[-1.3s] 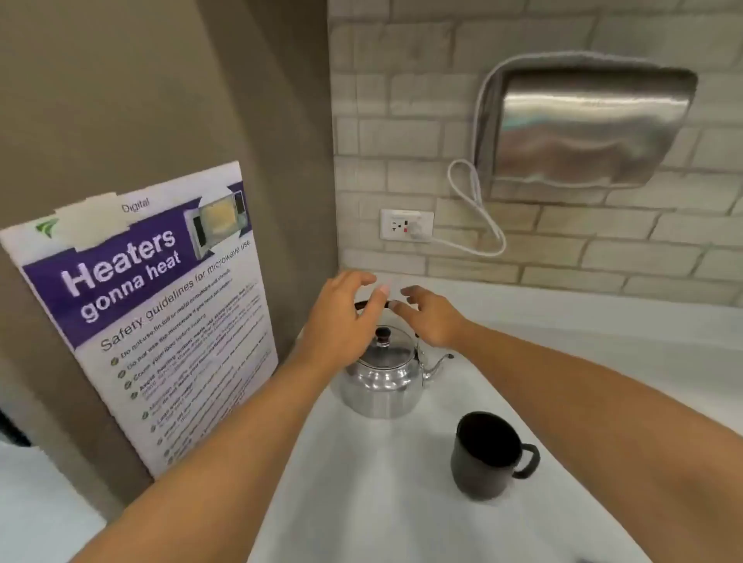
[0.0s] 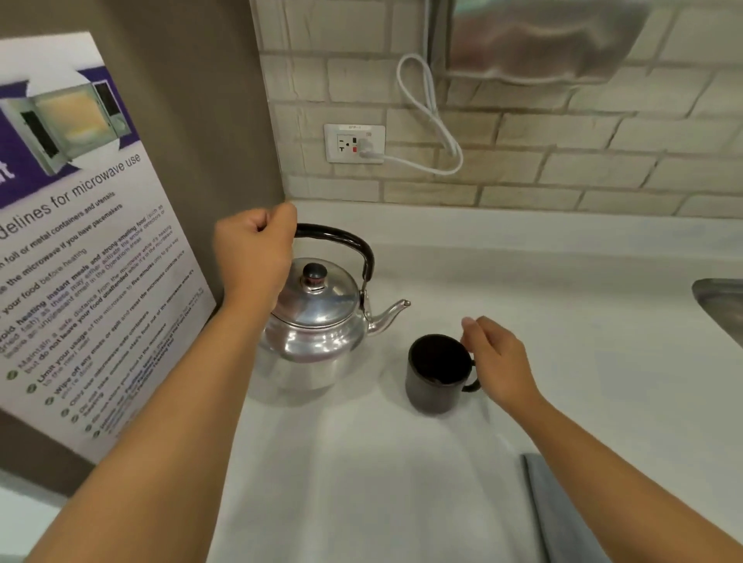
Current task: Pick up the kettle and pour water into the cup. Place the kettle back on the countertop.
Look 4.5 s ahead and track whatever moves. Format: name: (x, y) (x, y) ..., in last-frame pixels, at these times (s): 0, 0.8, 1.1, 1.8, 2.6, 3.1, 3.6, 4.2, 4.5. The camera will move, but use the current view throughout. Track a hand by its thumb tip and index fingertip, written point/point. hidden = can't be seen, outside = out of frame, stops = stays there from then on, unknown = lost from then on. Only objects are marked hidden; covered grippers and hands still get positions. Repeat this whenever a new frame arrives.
silver kettle with black handle: (311, 325) (332, 334) (336, 326) (326, 309) (331, 309) (342, 334) (338, 323) (332, 284) (331, 292)
left hand: (286, 216)/(275, 249) (339, 229)/(323, 258) (355, 214)/(336, 244) (371, 192)/(350, 222) (373, 195)/(353, 225) (348, 218)/(329, 248) (303, 207)/(298, 231) (310, 207)/(309, 225) (309, 223)/(301, 241)
right hand: (468, 320)/(470, 351) (471, 339)/(476, 371) (473, 338)/(476, 370) (471, 339)/(479, 372) (472, 337)/(476, 371) (472, 336)/(469, 373) (469, 331)/(480, 356) (353, 220)/(357, 228) (349, 233)/(355, 243)

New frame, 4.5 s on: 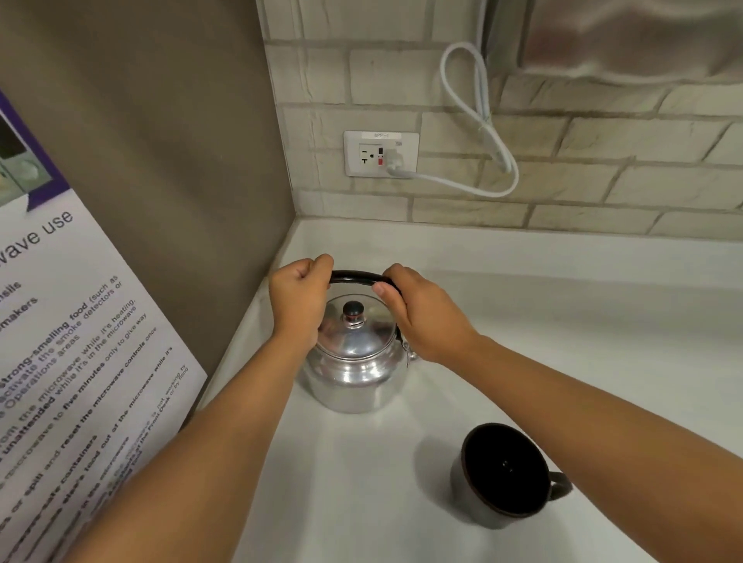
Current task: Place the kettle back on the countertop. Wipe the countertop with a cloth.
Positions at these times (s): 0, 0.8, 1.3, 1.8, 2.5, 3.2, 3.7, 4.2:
gray folded cloth: outside outside outside outside (568, 433) (577, 547) outside (410, 396)
left hand: (326, 263)/(316, 289) (347, 263)/(332, 288) (339, 249)/(317, 278) (418, 429)/(408, 443) (424, 562)/(397, 487) (424, 557)/(398, 485) outside (435, 462)/(456, 423)
right hand: (378, 281)/(384, 290) (378, 273)/(387, 299) (386, 267)/(403, 297) (617, 450)/(596, 441) (556, 467)/(545, 419) outside/(567, 525) outside outside/(549, 544)

